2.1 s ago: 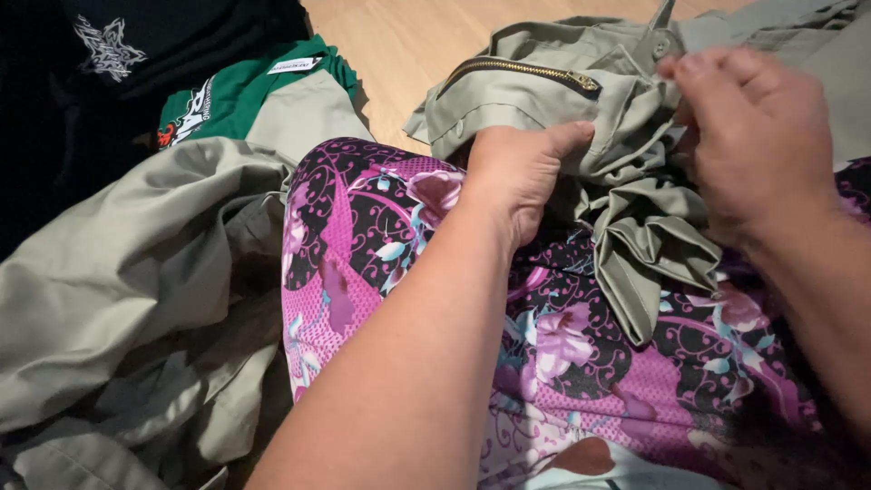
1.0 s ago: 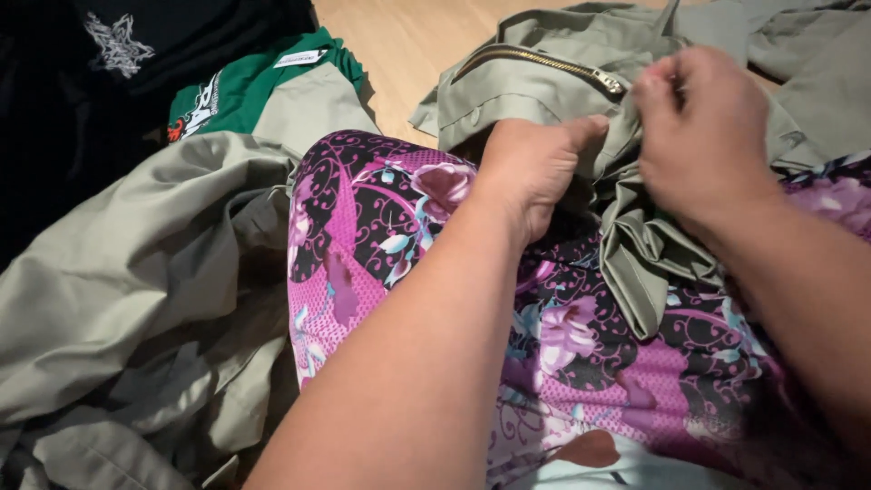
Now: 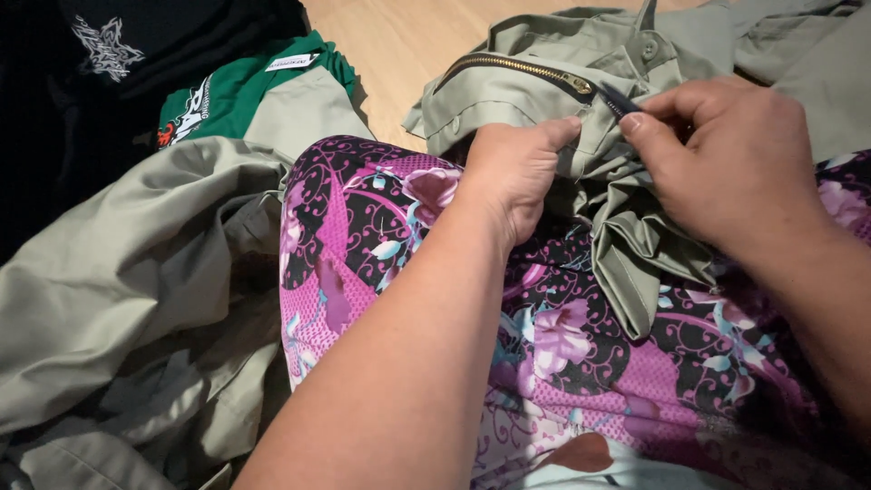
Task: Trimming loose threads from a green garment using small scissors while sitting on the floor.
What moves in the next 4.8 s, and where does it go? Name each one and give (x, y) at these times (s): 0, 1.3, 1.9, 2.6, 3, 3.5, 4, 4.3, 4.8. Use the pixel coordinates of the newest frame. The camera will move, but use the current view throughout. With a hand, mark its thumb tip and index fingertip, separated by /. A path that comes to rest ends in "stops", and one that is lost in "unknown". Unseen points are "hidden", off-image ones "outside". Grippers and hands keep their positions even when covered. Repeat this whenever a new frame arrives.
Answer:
olive green zippered shirt: (602, 139) (619, 133) (609, 130) (621, 132) (590, 107) (632, 128) (648, 124) (612, 135) (624, 121)
small black thread snips: (619, 103) (700, 89) (685, 93) (745, 55) (640, 103) (703, 152) (801, 73) (667, 89) (713, 86)
left hand: (584, 123)/(582, 123) (587, 125)/(578, 117) (577, 121)/(569, 106) (576, 143)/(559, 147) (578, 135)/(567, 135) (498, 121)/(413, 105) (570, 102)/(525, 64) (580, 97)/(551, 73) (548, 152)/(575, 140)
right hand: (632, 121)/(642, 113) (657, 81)/(659, 89) (639, 98)/(655, 80) (687, 65)/(686, 82) (588, 131)/(612, 86) (693, 172)/(703, 167) (774, 91)/(744, 75) (616, 94)/(631, 85) (681, 107)/(689, 100)

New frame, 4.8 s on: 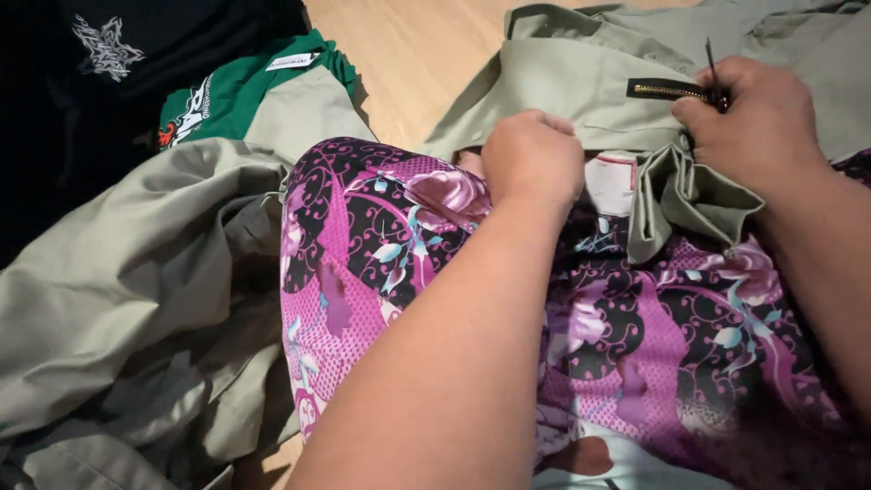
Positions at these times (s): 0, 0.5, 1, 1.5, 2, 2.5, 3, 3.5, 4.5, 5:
olive green zippered shirt: (626, 120) (645, 139) (629, 132) (627, 65) (623, 68) (630, 146) (617, 150) (613, 161) (608, 116) (623, 91)
small black thread snips: (716, 84) (703, 108) (687, 85) (626, 124) (620, 122) (641, 94) (652, 114) (642, 113) (636, 122) (672, 99)
left hand: (550, 152)/(577, 140) (604, 136)/(599, 52) (572, 140)/(595, 137) (581, 123)/(586, 128) (575, 127)/(584, 129) (617, 106)/(570, 74) (556, 113)/(537, 125) (617, 128)/(594, 131) (589, 123)/(584, 108) (632, 111)/(603, 128)
right hand: (684, 106)/(692, 99) (672, 124)/(679, 121) (667, 123)/(679, 56) (631, 145)/(636, 100) (629, 136)/(629, 107) (636, 101)/(653, 102) (653, 98)/(648, 119) (650, 90)/(647, 128) (620, 156)/(624, 136) (616, 139)/(647, 98)

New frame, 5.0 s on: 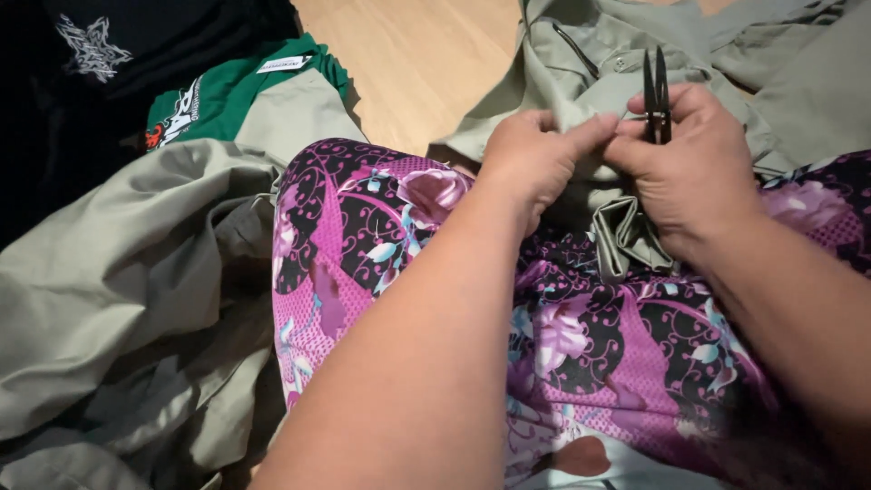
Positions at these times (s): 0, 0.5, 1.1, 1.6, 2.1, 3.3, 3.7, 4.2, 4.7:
olive green zippered shirt: (610, 98) (596, 127) (605, 126) (606, 108) (599, 99) (590, 148) (583, 150) (587, 149) (593, 129)
small black thread snips: (657, 106) (660, 98) (679, 92) (642, 114) (640, 101) (602, 113) (598, 123) (599, 116) (650, 101)
left hand: (619, 117)/(591, 134) (594, 146)/(590, 120) (583, 147)/(521, 59) (588, 137)/(549, 88) (601, 144)/(546, 56) (565, 102)/(575, 115) (563, 97)/(570, 111) (567, 98)/(577, 114) (561, 140)/(514, 69)
right hand: (603, 145)/(633, 105) (603, 117)/(605, 106) (634, 112)/(629, 120) (593, 152)/(593, 152) (591, 125)/(593, 120) (613, 126)/(610, 117) (607, 135)/(614, 122) (611, 123)/(613, 124) (614, 116)/(619, 106)

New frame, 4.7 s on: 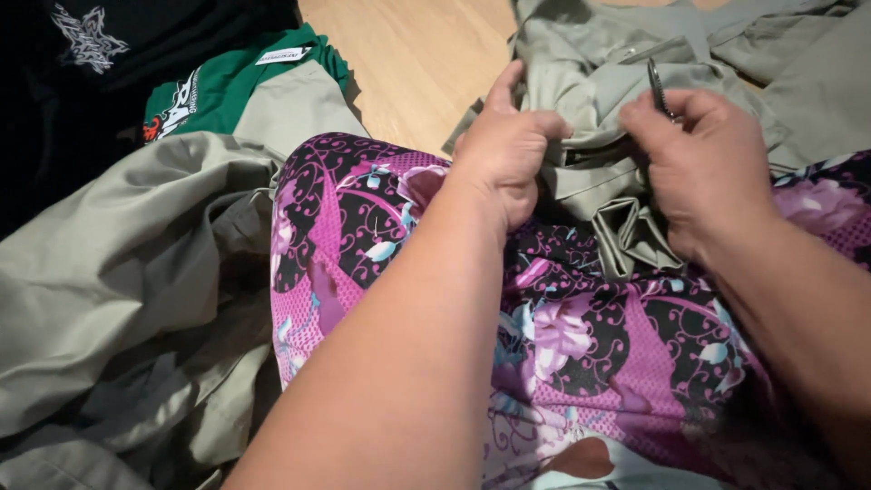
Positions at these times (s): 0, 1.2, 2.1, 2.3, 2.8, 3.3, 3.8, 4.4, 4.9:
olive green zippered shirt: (599, 122) (586, 113) (603, 149) (607, 92) (621, 110) (635, 111) (596, 102) (578, 120) (592, 124)
small black thread snips: (659, 93) (638, 113) (662, 74) (644, 94) (593, 159) (598, 173) (619, 138) (653, 72) (716, 50)
left hand: (566, 134)/(518, 59) (493, 66)/(511, 71) (602, 81)/(614, 101) (584, 72)/(581, 106) (544, 50)/(550, 47) (516, 24)/(527, 26) (503, 21)/(510, 52) (517, 53)/(537, 78) (490, 19)/(518, 89)
right hand: (621, 109)/(626, 99) (629, 128)/(629, 116) (603, 96)/(606, 103) (591, 123)/(597, 121) (568, 194)/(576, 196) (568, 200)/(575, 203) (583, 170)/(580, 171) (619, 72)/(613, 77) (661, 75)/(657, 86)

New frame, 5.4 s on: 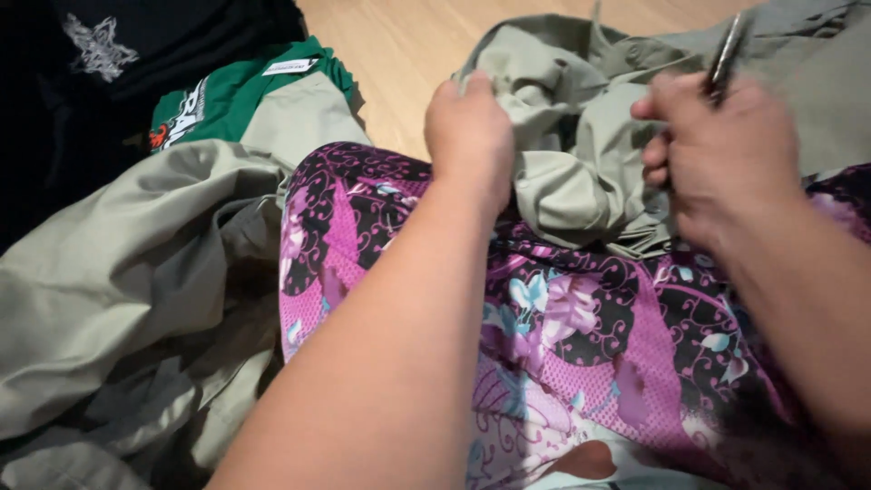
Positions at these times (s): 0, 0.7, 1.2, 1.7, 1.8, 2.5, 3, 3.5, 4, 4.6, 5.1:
olive green zippered shirt: (592, 136) (592, 128) (588, 101) (600, 85) (608, 84) (606, 87) (610, 84) (609, 87) (628, 140) (655, 134) (645, 147)
small black thread snips: (723, 65) (674, 83) (624, 115) (594, 122) (588, 112) (587, 112) (590, 113) (591, 111) (762, 88) (776, 54) (759, 51)
left hand: (474, 76)/(486, 89) (491, 84)/(493, 50) (556, 88)/(557, 97) (541, 90)/(541, 107) (541, 90)/(544, 110) (545, 101)/(542, 114) (545, 102)/(544, 118) (543, 104)/(543, 120) (569, 191)/(568, 194) (643, 68)/outside (636, 87)/(640, 106)
right hand: (649, 84)/(657, 91) (620, 103)/(628, 118) (595, 124)/(597, 127) (584, 138)/(592, 118) (585, 132)/(592, 117) (591, 130)/(596, 121) (590, 132)/(598, 119) (594, 126)/(601, 117) (682, 102)/(744, 91) (685, 104)/(730, 52) (698, 91)/(711, 74)

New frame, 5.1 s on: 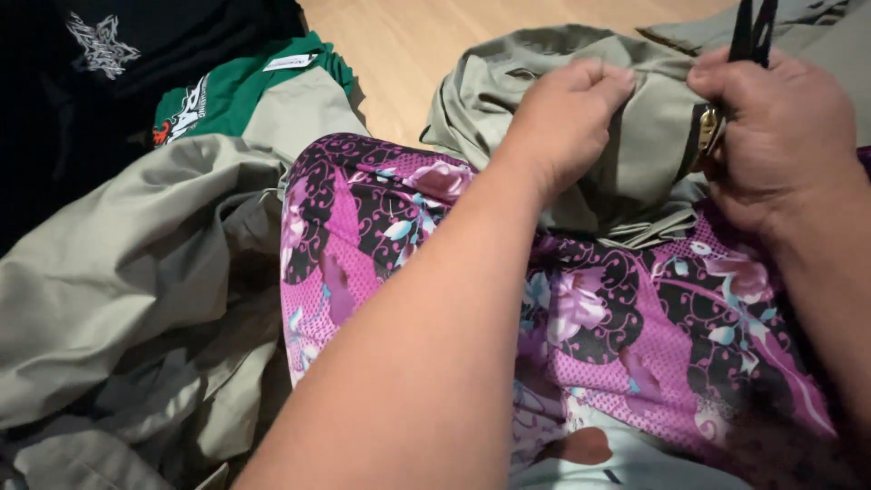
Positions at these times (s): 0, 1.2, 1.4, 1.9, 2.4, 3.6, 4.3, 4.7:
olive green zippered shirt: (640, 136) (620, 132) (589, 148) (584, 147) (573, 149) (598, 143) (611, 150) (601, 143)
small black thread snips: (750, 38) (743, 57) (642, 112) (596, 94) (584, 81) (666, 71) (711, 82) (686, 71)
left hand: (630, 76)/(634, 96) (543, 64)/(560, 61) (584, 54)/(560, 61) (557, 127)/(554, 54) (564, 103)/(560, 57) (558, 84)/(486, 16) (596, 129)/(583, 93) (566, 99)/(559, 80)
right hand: (691, 80)/(704, 62) (699, 118)/(698, 107) (617, 153)/(623, 175) (603, 113)/(599, 110) (597, 101)/(597, 92) (623, 109)/(638, 110) (657, 99)/(660, 105) (632, 92)/(626, 95)

